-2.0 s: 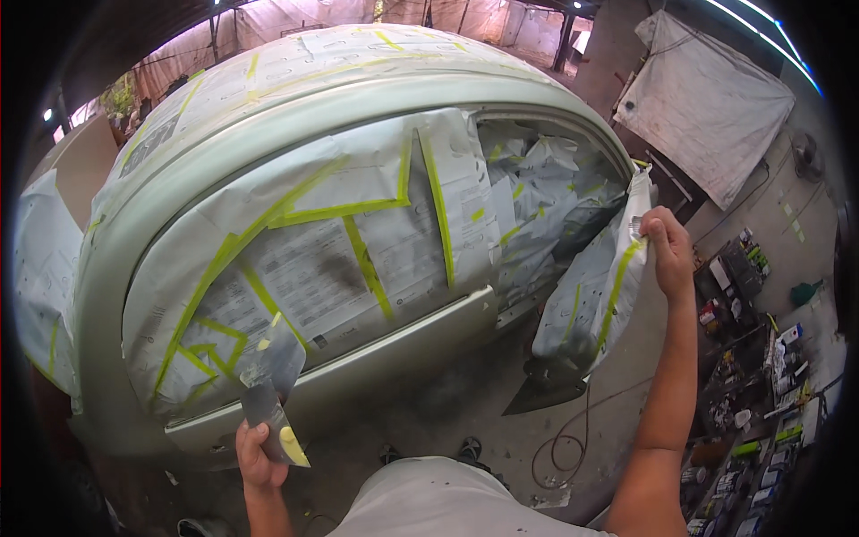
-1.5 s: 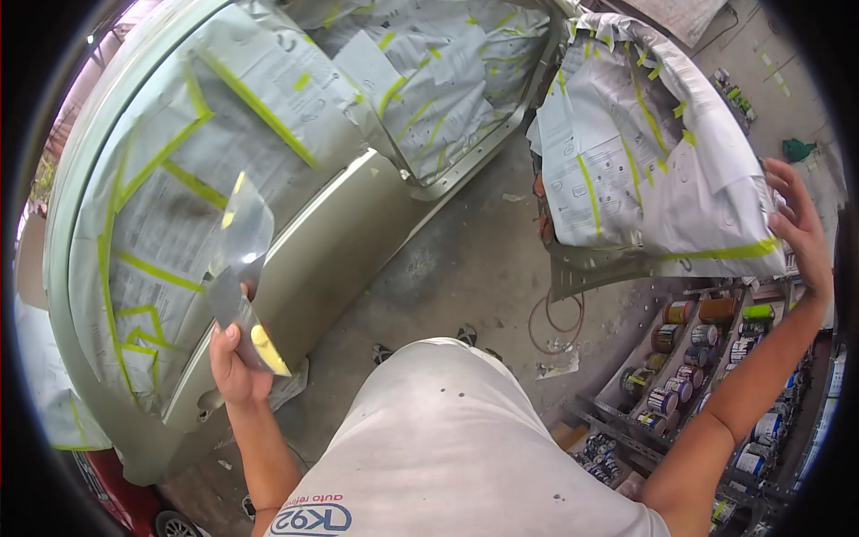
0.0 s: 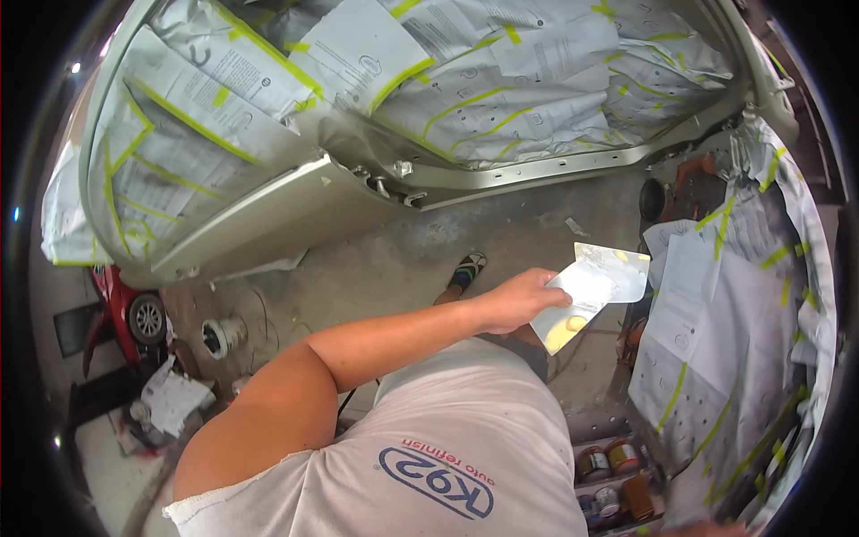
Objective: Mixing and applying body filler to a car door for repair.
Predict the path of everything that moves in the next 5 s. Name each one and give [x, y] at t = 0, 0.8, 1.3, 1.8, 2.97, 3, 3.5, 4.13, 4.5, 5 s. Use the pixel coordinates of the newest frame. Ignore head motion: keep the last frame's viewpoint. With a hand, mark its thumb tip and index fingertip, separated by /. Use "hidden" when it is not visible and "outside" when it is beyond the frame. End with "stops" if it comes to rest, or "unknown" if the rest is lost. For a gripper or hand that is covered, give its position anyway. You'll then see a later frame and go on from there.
metal spreader with yellow filler blob: [570, 306] [518, 245] [508, 242] [473, 255] [444, 237] [445, 238] [444, 236] [436, 249] [431, 253] [430, 254]
metal spreader with thin filler smears: [613, 273] [528, 210] [517, 211] [503, 220] [447, 204] [449, 205] [449, 205] [437, 219] [431, 223] [431, 224]
left hand: [570, 300]/[580, 299] [515, 243]/[523, 237] [504, 240]/[513, 234] [470, 254]/[477, 249] [442, 239]/[450, 226] [441, 238]/[448, 226] [438, 237]/[447, 225] [431, 250]/[437, 240] [427, 254]/[432, 244] [425, 256]/[431, 245]
right hand: [758, 477]/[777, 456] [553, 206]/[537, 195] [527, 213]/[523, 202] [515, 222]/[514, 208] [482, 232]/[479, 216] [478, 239]/[470, 226] [471, 246]/[456, 239] [397, 189]/[377, 175] [386, 180]/[367, 168] [397, 192]/[378, 179]

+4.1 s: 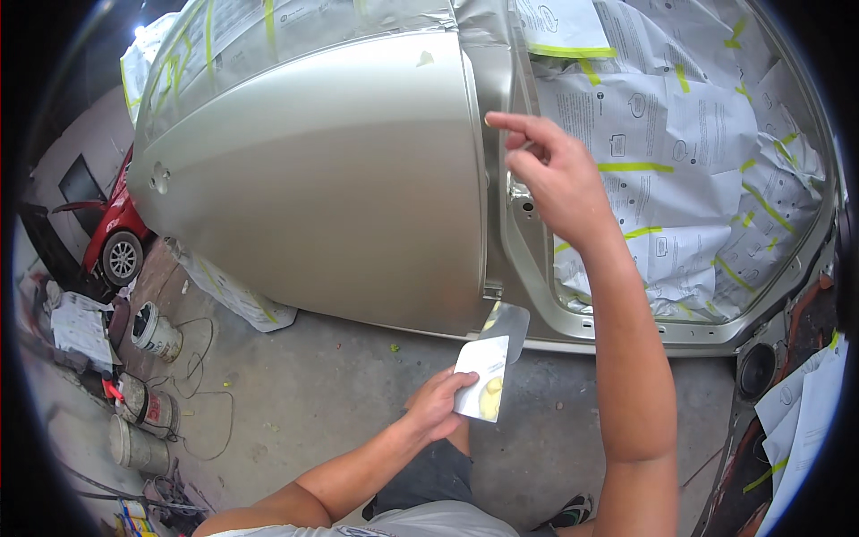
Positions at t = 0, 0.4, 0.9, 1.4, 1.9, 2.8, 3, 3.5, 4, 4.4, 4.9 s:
metal spreader with yellow filler blob: [481, 379] [468, 383] [465, 384] [454, 384] [453, 385] [443, 390] [442, 384] [440, 385] [440, 383] [440, 381] [474, 360]
metal spreader with thin filler smears: [506, 328] [494, 332] [492, 334] [480, 334] [479, 336] [469, 341] [468, 338] [467, 336] [469, 334] [470, 331] [510, 306]
left hand: [475, 376]/[488, 366] [463, 379]/[476, 370] [459, 382]/[473, 373] [447, 381]/[463, 372] [445, 382]/[461, 373] [435, 388]/[451, 380] [435, 382]/[450, 375] [432, 382]/[446, 374] unknown
right hand: [518, 159]/[497, 123] [505, 139]/[482, 111] [508, 181]/[488, 144] [502, 143]/[482, 117] [507, 97]/[485, 75] [509, 121]/[483, 91] [500, 166]/[483, 118] [524, 157]/[500, 115] [499, 166]/[481, 118] [515, 230]/[491, 183] [537, 383]/[511, 352]

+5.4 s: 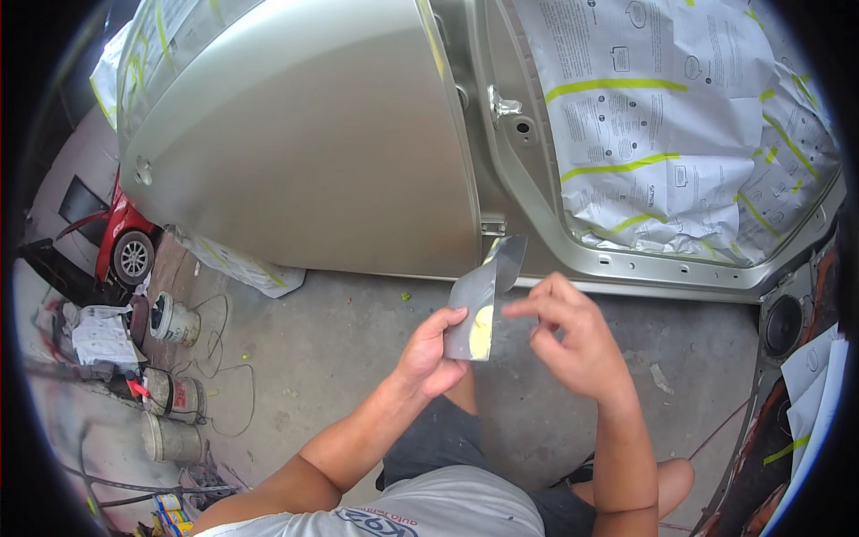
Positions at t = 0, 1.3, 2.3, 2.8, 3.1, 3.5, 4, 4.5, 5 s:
metal spreader with yellow filler blob: [471, 313] [452, 342] [446, 341] [434, 337] [439, 323] [444, 326] [431, 333] [429, 334] [424, 330]
metal spreader with thin filler smears: [506, 260] [484, 292] [478, 290] [467, 285] [470, 268] [472, 276] [458, 282] [454, 282] [452, 278]
left hand: [462, 309]/[482, 303] [442, 337]/[460, 334] [435, 338]/[448, 333] [424, 334]/[447, 321] [427, 319]/[450, 310] [433, 323]/[451, 317] [420, 329]/[438, 321] [418, 331]/[436, 324] [414, 327]/[431, 322]
right hand: [545, 328]/[514, 300] [497, 177]/[473, 126] [477, 132]/[462, 76] [494, 218]/[478, 167] [508, 321]/[472, 290] [497, 354]/[470, 337] [494, 170]/[472, 114] [498, 198]/[477, 142] [477, 141]/[458, 87]

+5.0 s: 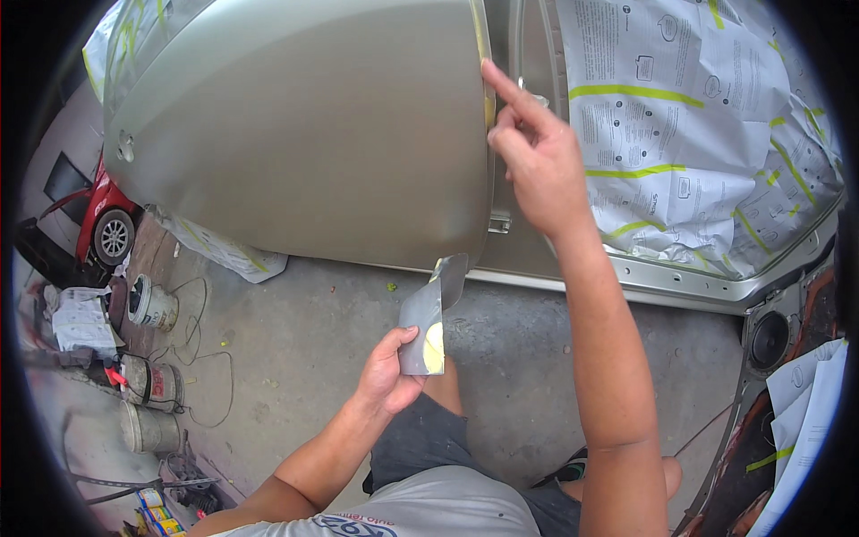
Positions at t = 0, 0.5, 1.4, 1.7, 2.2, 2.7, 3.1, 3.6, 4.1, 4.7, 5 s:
metal spreader with yellow filler blob: [421, 330] [422, 328] [450, 350] [460, 350] [481, 363] [521, 391] [560, 416] [534, 384] [554, 349] [580, 362] [564, 338]
metal spreader with thin filler smears: [452, 277] [453, 278] [494, 311] [503, 312] [524, 330] [558, 345] [602, 372] [647, 378] [640, 363] [638, 378] [613, 360]
left hand: [411, 327]/[428, 321] [412, 327]/[428, 321] [447, 342]/[465, 331] [456, 347]/[477, 334] [480, 357]/[492, 346] [518, 382]/[529, 377] [557, 412]/[565, 410] [531, 377]/[541, 372] [553, 350]/[554, 340] [574, 362]/[572, 353] [565, 341]/[563, 333]
right hand: [502, 136]/[487, 76] [502, 222]/[490, 168] [516, 393]/[478, 361] [531, 394]/[502, 356] [527, 411]/[509, 358] [564, 415]/[555, 383] [615, 374]/[598, 364] [688, 387]/[661, 354] [654, 387]/[643, 352] [646, 406]/[634, 392] [611, 381]/[604, 364]

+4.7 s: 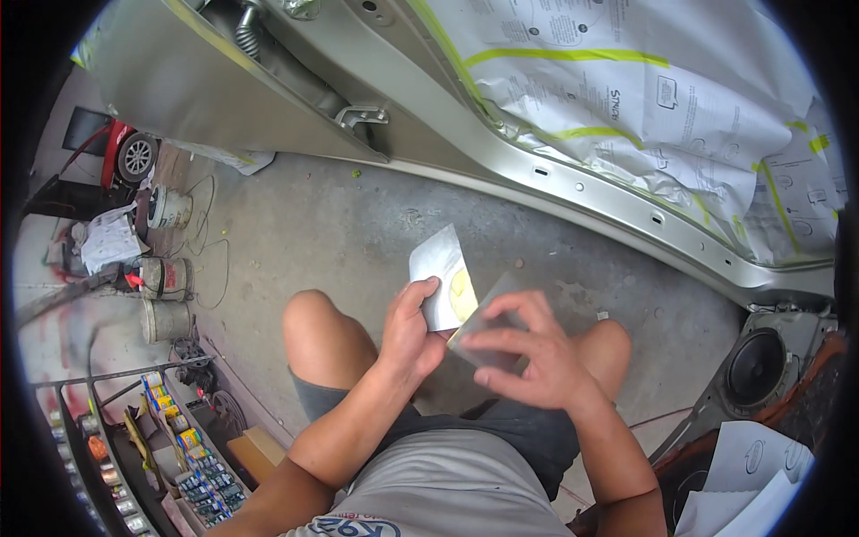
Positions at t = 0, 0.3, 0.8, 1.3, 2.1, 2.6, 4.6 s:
metal spreader with yellow filler blob: [444, 279] [444, 247] [577, 317] [570, 325] [567, 317] [543, 241] [525, 282]
metal spreader with thin filler smears: [491, 326] [510, 290] [529, 221] [523, 227] [554, 228] [573, 291] [565, 284]
left hand: [430, 277]/[441, 266] [440, 251]/[447, 241] [577, 309]/[581, 313] [567, 317]/[569, 322] [563, 309]/[564, 319] [540, 237]/[556, 234] [522, 276]/[529, 274]
right hand: [492, 368]/[478, 342] [499, 316]/[495, 291] [501, 227]/[516, 210] [500, 232]/[516, 215] [532, 233]/[547, 214] [572, 303]/[584, 286] [683, 298]/[690, 283]

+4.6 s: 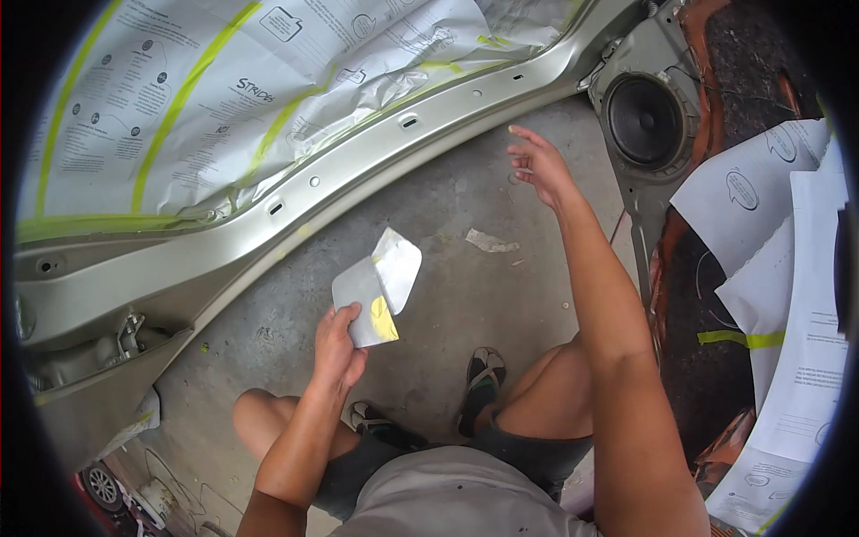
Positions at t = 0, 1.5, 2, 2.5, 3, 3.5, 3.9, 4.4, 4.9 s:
metal spreader with yellow filler blob: [364, 303] [366, 311] [365, 309] [361, 306] [356, 279] [359, 286] [352, 292] [342, 302] [345, 302]
metal spreader with thin filler smears: [397, 266] [398, 273] [398, 271] [395, 266] [385, 239] [384, 240] [379, 257] [370, 265] [372, 267]
left hand: [354, 304]/[361, 292] [356, 313]/[364, 300] [356, 311]/[363, 300] [347, 309]/[356, 298] [343, 280]/[357, 272] [348, 282]/[362, 275] [341, 293]/[352, 285] [332, 302]/[343, 295] [334, 304]/[344, 296]
right hand: [515, 150]/[510, 131] [494, 132]/[492, 114] [501, 130]/[505, 112] [467, 141]/[479, 121] [418, 270]/[387, 246] [408, 289]/[378, 273] [484, 159]/[482, 136] [484, 138]/[488, 116] [497, 131]/[502, 112]

